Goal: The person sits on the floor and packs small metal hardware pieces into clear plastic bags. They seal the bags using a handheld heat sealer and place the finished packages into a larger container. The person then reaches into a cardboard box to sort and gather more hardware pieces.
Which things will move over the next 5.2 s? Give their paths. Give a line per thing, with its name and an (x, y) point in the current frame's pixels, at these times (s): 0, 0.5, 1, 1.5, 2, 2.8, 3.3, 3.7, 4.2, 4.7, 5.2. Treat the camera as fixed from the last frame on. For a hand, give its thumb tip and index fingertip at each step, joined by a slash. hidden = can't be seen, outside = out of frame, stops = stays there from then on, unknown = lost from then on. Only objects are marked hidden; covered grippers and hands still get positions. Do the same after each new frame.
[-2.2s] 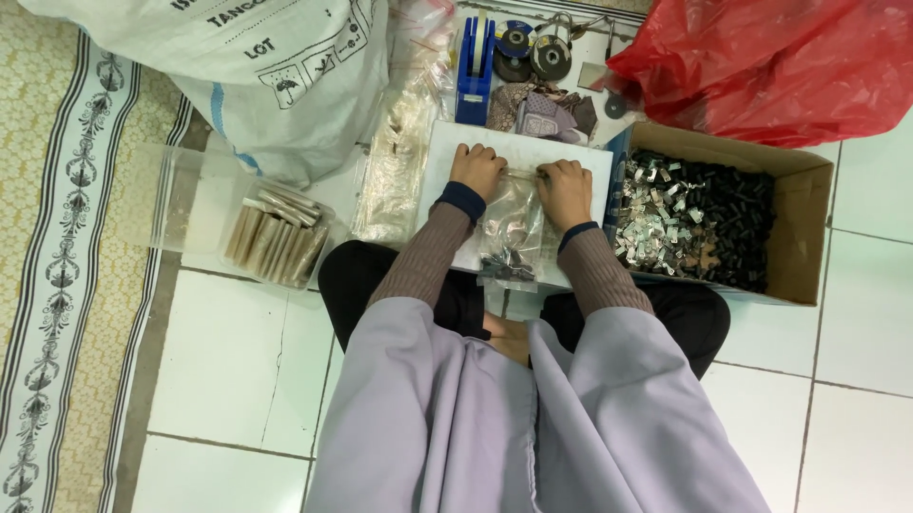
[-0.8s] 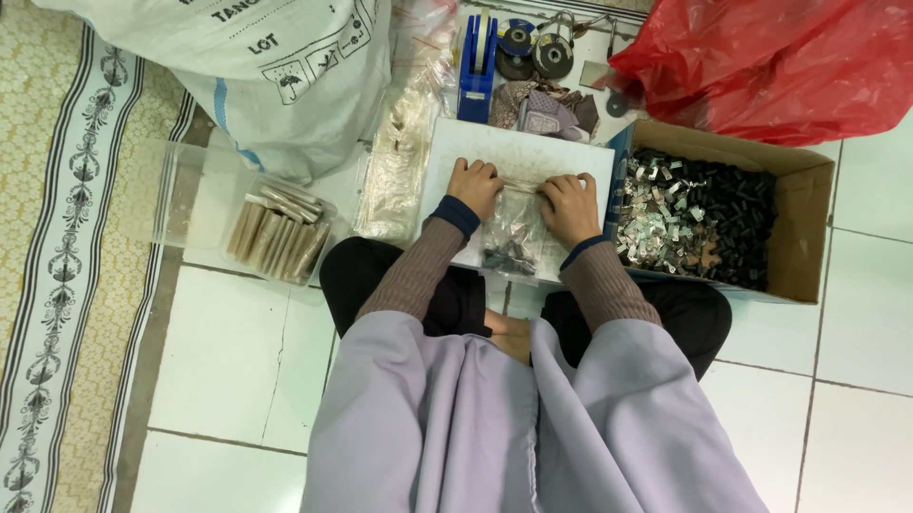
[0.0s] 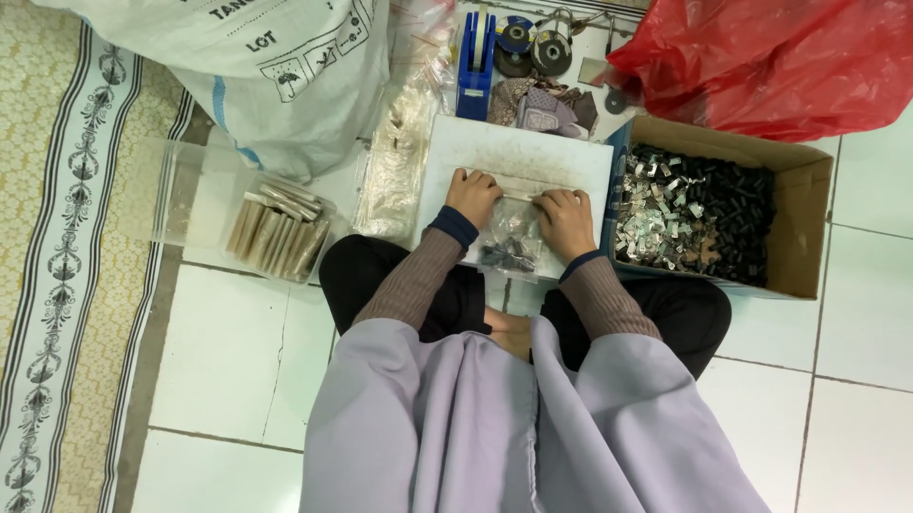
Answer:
clear plastic bag of small hardware pieces: (512, 234) (514, 232) (512, 228) (512, 228) (512, 232) (513, 236) (512, 233) (531, 204) (547, 210) (536, 214) (538, 223)
left hand: (493, 196)/(497, 195) (500, 190)/(499, 184) (499, 203)/(497, 195) (490, 191)/(495, 190) (494, 211)/(489, 205) (497, 216)/(494, 214) (501, 214)/(497, 203) (519, 182)/(518, 174) (538, 191)/(551, 196) (532, 195)/(533, 205) (546, 198)/(533, 229)
right hand: (540, 209)/(534, 202) (541, 204)/(542, 196) (539, 212)/(539, 206) (538, 206)/(537, 196) (537, 216)/(536, 211) (537, 225)/(534, 221) (533, 221)/(536, 211) (563, 186)/(567, 174) (587, 182)/(594, 176) (586, 196)/(577, 205) (557, 212)/(571, 180)

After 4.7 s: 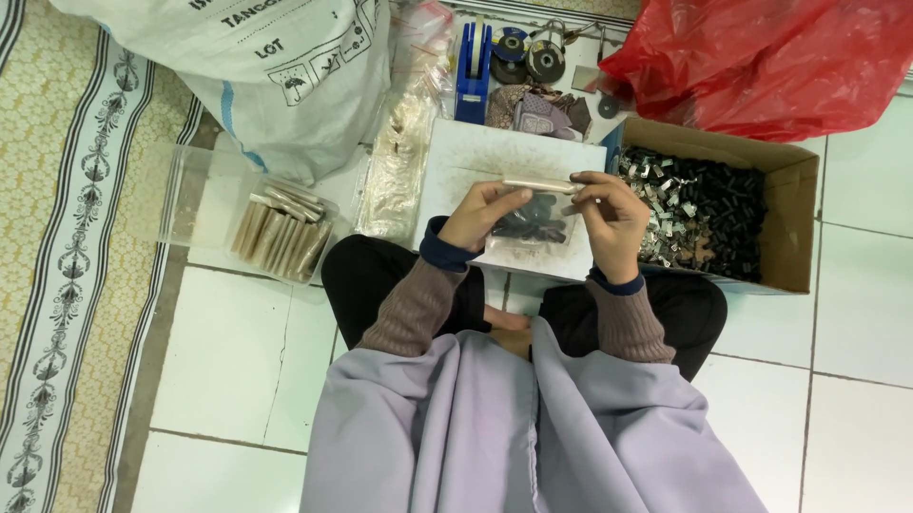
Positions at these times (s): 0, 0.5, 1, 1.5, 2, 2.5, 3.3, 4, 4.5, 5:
clear plastic bag of small hardware pieces: (536, 211) (538, 218) (544, 215) (535, 212) (544, 217) (540, 216) (461, 213) (428, 191) (412, 179) (413, 181)
left hand: (532, 193)/(533, 203) (546, 192)/(534, 223) (546, 210)/(553, 195) (531, 204)/(536, 192) (525, 203)/(528, 193) (537, 202)/(541, 192) (459, 194)/(461, 188) (405, 164)/(425, 159) (385, 168)/(398, 166) (385, 169)/(402, 164)
right hand: (584, 192)/(575, 200) (556, 208)/(569, 177) (563, 206)/(572, 199) (552, 207)/(561, 199) (571, 202)/(581, 191) (561, 195)/(574, 175) (489, 151)/(489, 142) (484, 93)/(490, 100) (484, 93)/(493, 100) (487, 81)/(501, 87)

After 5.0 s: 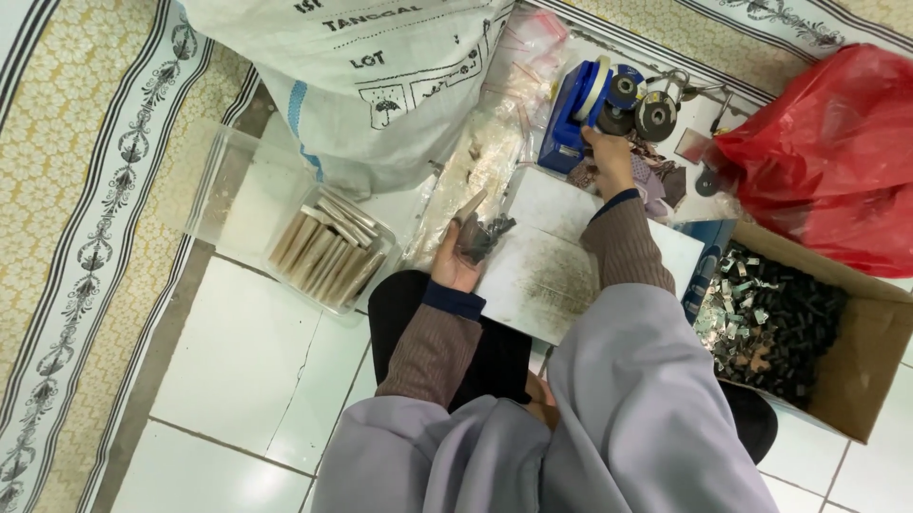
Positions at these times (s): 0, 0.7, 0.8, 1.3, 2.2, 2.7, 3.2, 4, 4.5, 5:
clear plastic bag of small hardware pieces: (481, 232) (486, 234) (485, 234) (488, 234) (487, 237) (520, 256) (559, 326) (601, 357) (607, 366) (615, 385)
left hand: (454, 213)/(473, 209) (460, 215)/(479, 209) (461, 213)/(481, 209) (462, 213)/(483, 209) (463, 216)/(481, 214) (515, 245)/(514, 234) (550, 310)/(565, 295) (611, 359)/(616, 334) (600, 344)/(605, 339) (630, 386)/(625, 361)
right hand: (582, 124)/(593, 129) (562, 163)/(571, 165) (559, 166)/(570, 166) (558, 172)/(569, 174) (579, 176)/(585, 178) (590, 257)/(583, 250) (568, 321)/(562, 314) (607, 345)/(604, 342) (607, 362)/(655, 362) (629, 375)/(643, 370)

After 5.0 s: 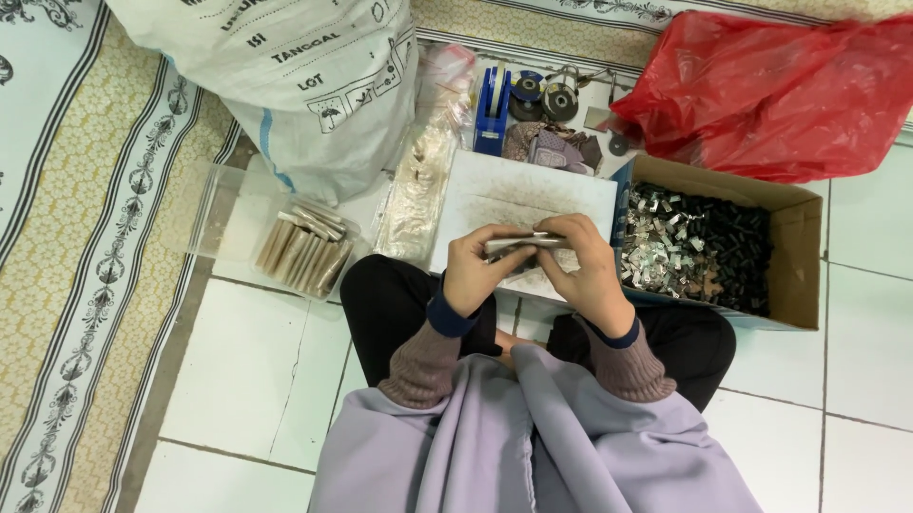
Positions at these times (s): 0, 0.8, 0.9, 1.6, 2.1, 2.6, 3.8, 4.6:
clear plastic bag of small hardware pieces: (526, 252) (525, 262) (528, 265) (542, 251) (538, 229) (535, 228) (545, 215) (504, 248)
left hand: (537, 248)/(530, 231) (539, 260)/(528, 246) (542, 267)/(532, 247) (541, 249)/(539, 241) (539, 240)/(532, 226) (539, 239)/(528, 216) (535, 235)/(533, 225) (497, 249)/(493, 234)
right hand: (540, 246)/(539, 226) (545, 250)/(539, 241) (549, 252)/(544, 244) (550, 240)/(549, 237) (543, 235)/(552, 228) (546, 250)/(553, 230) (561, 227)/(560, 216) (512, 252)/(510, 243)

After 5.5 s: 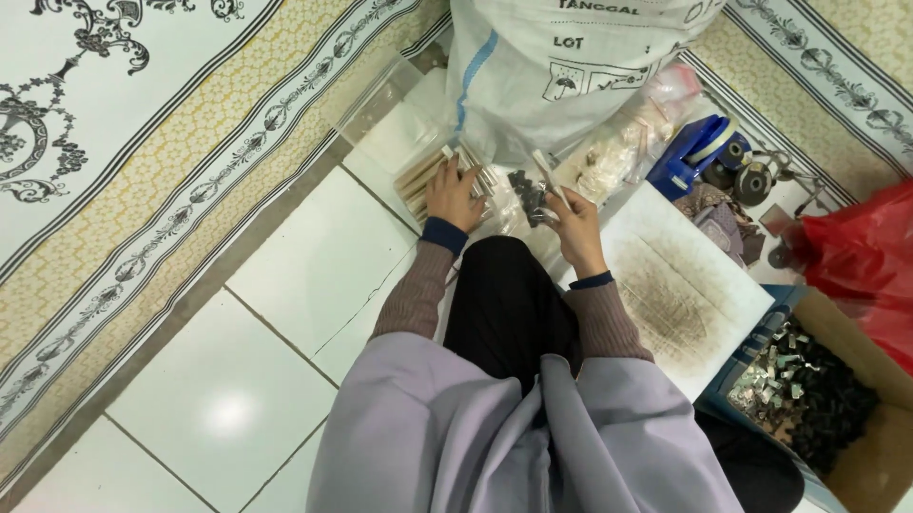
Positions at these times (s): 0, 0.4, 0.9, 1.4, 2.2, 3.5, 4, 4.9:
clear plastic bag of small hardware pieces: (535, 192) (525, 179) (506, 168) (527, 170) (498, 191) (488, 181) (488, 175) (483, 172)
left hand: (483, 197)/(478, 166) (484, 199)/(472, 177) (484, 197)/(479, 162) (494, 201)/(488, 170) (494, 212)/(479, 177) (484, 209)/(481, 189) (476, 202)/(479, 194) (472, 203)/(473, 186)
right hand: (543, 195)/(543, 185) (533, 187)/(533, 175) (516, 176)/(513, 167) (537, 183)/(535, 175) (510, 199)/(511, 188) (496, 193)/(496, 182) (496, 188)/(501, 176) (479, 186)/(487, 165)

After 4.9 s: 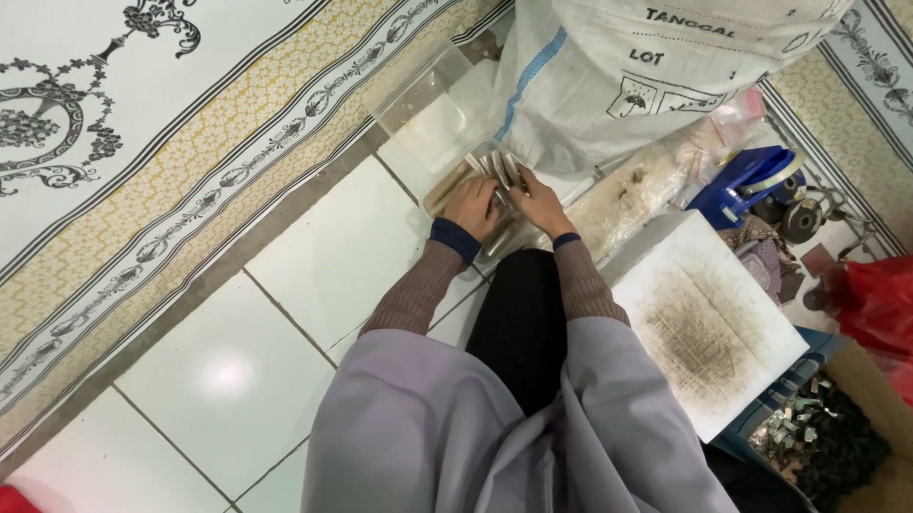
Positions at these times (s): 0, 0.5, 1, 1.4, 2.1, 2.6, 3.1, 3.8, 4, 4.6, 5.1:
clear plastic bag of small hardware pieces: (512, 172) (513, 171) (518, 177) (524, 179) (522, 187) (530, 184) (523, 175) (524, 188) (522, 188) (520, 170) (520, 175)
left hand: (495, 202)/(499, 184) (487, 233)/(455, 190) (480, 232)/(459, 181) (515, 188)/(490, 182) (497, 194)/(512, 168) (506, 190)/(523, 178) (507, 188)/(515, 180) (494, 178)/(503, 161) (494, 174)/(502, 154) (496, 253)/(455, 194) (479, 232)/(451, 181)
right hand: (507, 187)/(517, 164) (516, 194)/(521, 177) (510, 197)/(527, 186) (521, 201)/(530, 190) (523, 201)/(520, 189) (519, 198)/(537, 180) (522, 193)/(530, 179) (526, 214)/(522, 176) (528, 211)/(521, 174) (504, 203)/(499, 185) (525, 200)/(509, 188)

